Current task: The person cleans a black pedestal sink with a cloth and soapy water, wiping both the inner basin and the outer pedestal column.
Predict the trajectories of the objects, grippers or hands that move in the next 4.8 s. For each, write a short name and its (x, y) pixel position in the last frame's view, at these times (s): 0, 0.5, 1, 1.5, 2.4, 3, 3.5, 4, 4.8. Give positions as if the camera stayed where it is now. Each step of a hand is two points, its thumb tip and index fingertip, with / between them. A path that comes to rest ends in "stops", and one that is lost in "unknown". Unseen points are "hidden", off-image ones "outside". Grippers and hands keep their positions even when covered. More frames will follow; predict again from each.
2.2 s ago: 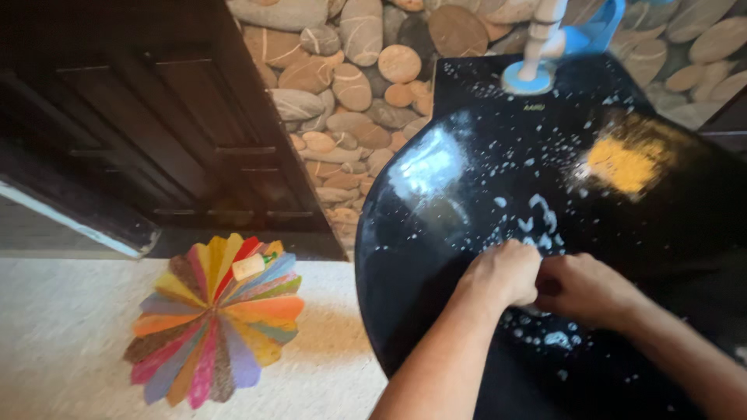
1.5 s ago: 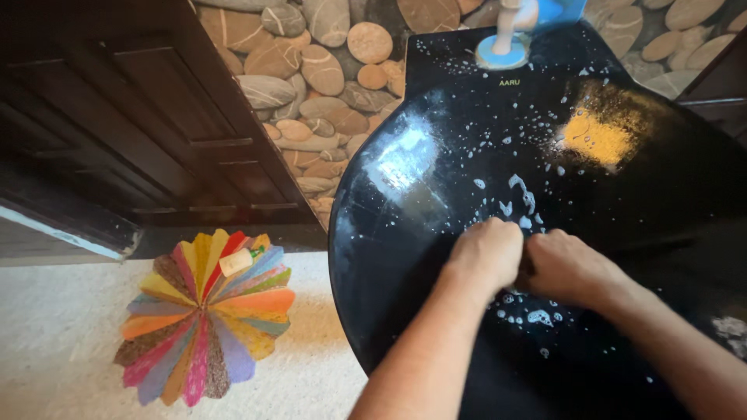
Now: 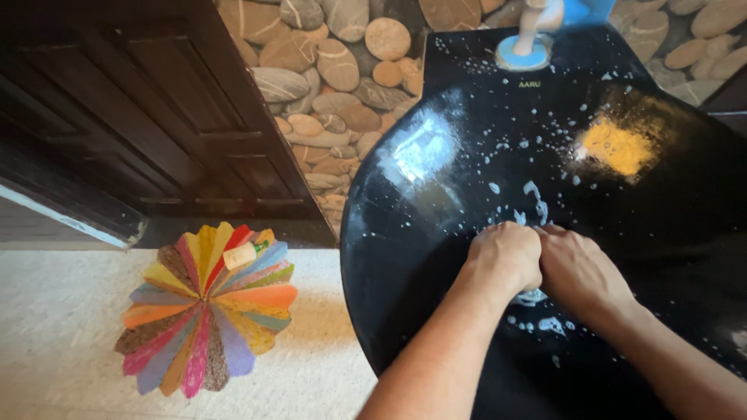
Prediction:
small blue-grey scrubbing cloth: (531, 294) (518, 267) (531, 303) (524, 288) (539, 299) (530, 285) (528, 284) (517, 304) (518, 289)
left hand: (518, 272)/(521, 261) (500, 259)/(498, 248) (516, 268)/(523, 261) (504, 270)/(505, 257) (520, 280)/(521, 271) (517, 243)/(521, 241) (515, 239)/(519, 241) (503, 291)/(507, 286) (509, 266)/(507, 254)
right hand: (545, 260)/(538, 248) (504, 309)/(509, 291) (528, 299)/(551, 305) (516, 291)/(527, 288) (537, 295)/(548, 296) (531, 262)/(535, 261) (527, 268)/(540, 270) (523, 310)/(541, 311) (504, 284)/(535, 277)

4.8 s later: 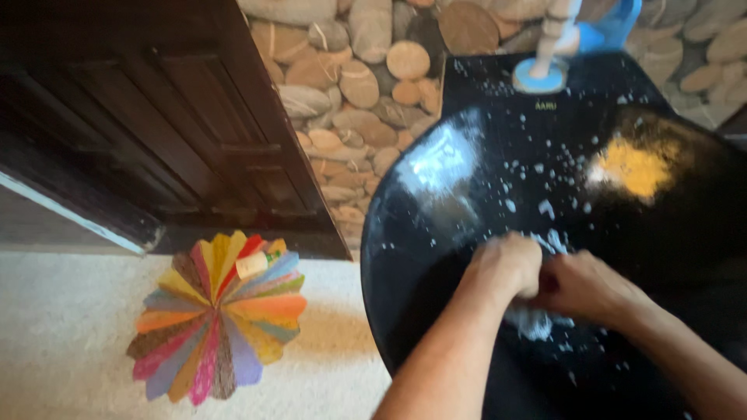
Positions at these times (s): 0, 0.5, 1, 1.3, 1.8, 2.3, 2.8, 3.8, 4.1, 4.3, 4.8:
small blue-grey scrubbing cloth: (531, 310) (537, 305) (567, 273) (565, 277) (595, 226) (669, 181) (664, 182) (676, 120) (734, 187) (732, 230) (697, 325)
left hand: (522, 287)/(520, 274) (515, 297)/(520, 296) (549, 284)/(546, 277) (543, 281)/(545, 279) (577, 212)/(580, 223) (649, 157)/(645, 176) (643, 201)/(640, 205) (659, 134)/(655, 123) (721, 210)/(708, 193) (717, 251)/(708, 229) (674, 349)/(668, 328)
right hand: (517, 305)/(548, 298) (536, 322)/(553, 318) (567, 262)/(584, 267) (570, 271)/(577, 275) (613, 209)/(611, 204) (675, 185)/(676, 174) (689, 215)/(667, 198) (701, 156)/(675, 129) (739, 250)/(723, 222) (725, 282)/(726, 269) (716, 368)/(718, 359)

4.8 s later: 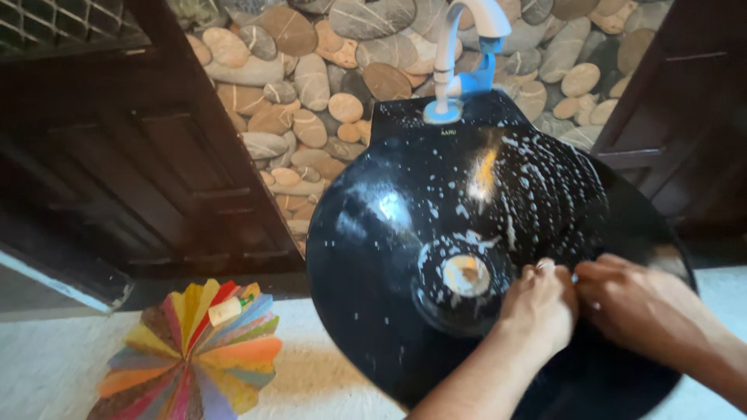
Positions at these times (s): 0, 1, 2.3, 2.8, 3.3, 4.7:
small blue-grey scrubbing cloth: (574, 279) hidden hidden hidden hidden (387, 142)
left hand: (560, 298)/(558, 285) (459, 336)/(451, 333) (491, 368)/(485, 350) (479, 369)/(471, 363) (421, 313)/(418, 305) (383, 169)/(383, 140)
right hand: (593, 309)/(594, 302) (471, 340)/(451, 311) (494, 354)/(488, 318) (498, 335)/(493, 310) (438, 319)/(432, 297) (385, 171)/(389, 142)

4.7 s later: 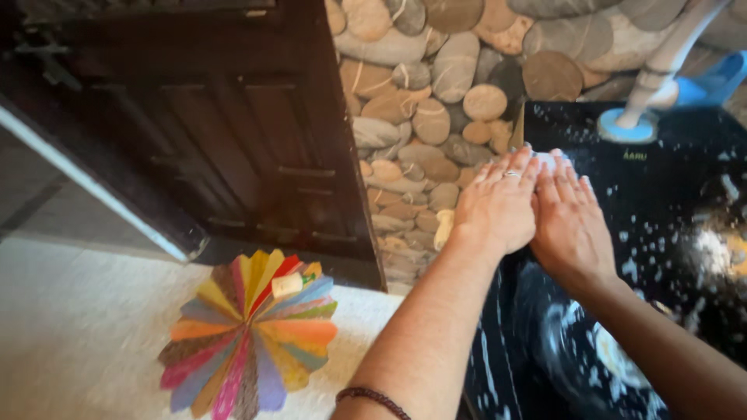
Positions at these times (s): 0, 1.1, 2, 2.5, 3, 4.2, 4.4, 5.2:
small blue-grey scrubbing cloth: (543, 161) (574, 108) (635, 110) outside outside (673, 27) outside outside
left hand: (527, 194)/(532, 156) (569, 126)/(566, 113) (620, 123)/(622, 116) outside outside (671, 29)/(664, 37) outside outside
right hand: (535, 199)/(546, 162) (585, 133)/(574, 126) (659, 141)/(639, 106) outside outside outside/(704, 11) outside outside

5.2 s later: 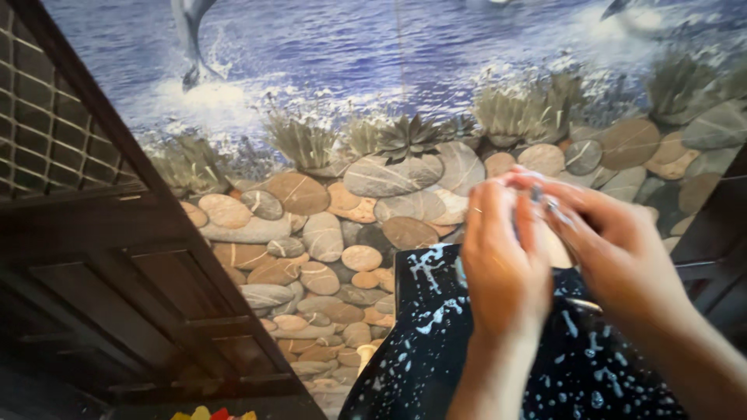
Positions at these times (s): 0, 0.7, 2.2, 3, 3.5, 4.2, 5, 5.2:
small blue-grey scrubbing cloth: (537, 195) (470, 209) (455, 233) (469, 274) (426, 198) (469, 199) (466, 195) (435, 246)
left hand: (528, 194)/(523, 184) (466, 212)/(467, 212) (459, 243)/(454, 222) (461, 283)/(465, 268) (420, 201)/(420, 189) (454, 191)/(461, 181) (450, 202)/(454, 191) (424, 243)/(425, 241)
right hand: (544, 205)/(522, 181) (508, 203)/(491, 193) (479, 278)/(464, 238) (480, 304)/(473, 286) (439, 240)/(427, 205) (475, 188)/(475, 193) (470, 169)/(467, 183) (461, 174)/(456, 192)

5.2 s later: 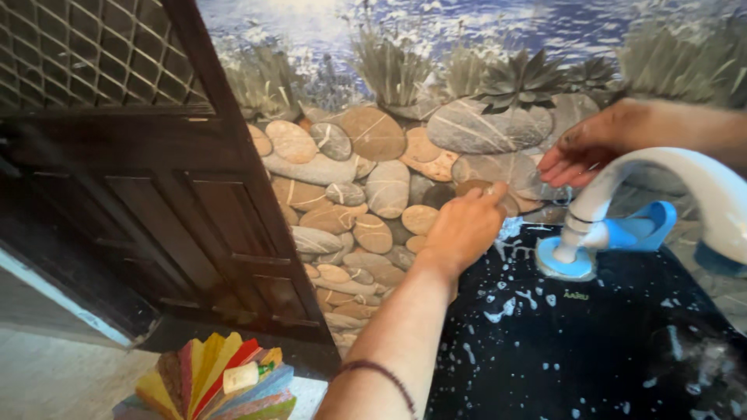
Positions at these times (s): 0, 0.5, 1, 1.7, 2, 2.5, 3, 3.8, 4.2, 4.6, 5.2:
small blue-grey scrubbing cloth: (509, 225) (510, 176) (514, 206) (519, 226) (559, 190) (590, 165) (624, 139) hidden hidden (586, 253) (573, 260)
left hand: (496, 219)/(497, 217) (501, 154)/(512, 147) (498, 196)/(504, 190) (499, 218)/(506, 213) (537, 172)/(543, 172) (633, 154)/(627, 152) (611, 164)/(637, 152) (552, 223)/(556, 212) (548, 229)/(556, 220) (548, 246)/(559, 234) (560, 268)/(548, 235)
right hand: (566, 141)/(549, 163) (515, 166)/(508, 175) (526, 212)/(516, 201) (550, 226)/(516, 216) (555, 171)/(560, 173) (651, 173)/(652, 143) (653, 196)/(643, 168) (611, 223)/(615, 214) (600, 245)/(599, 216) (602, 298)/(601, 261) (578, 296)/(590, 256)

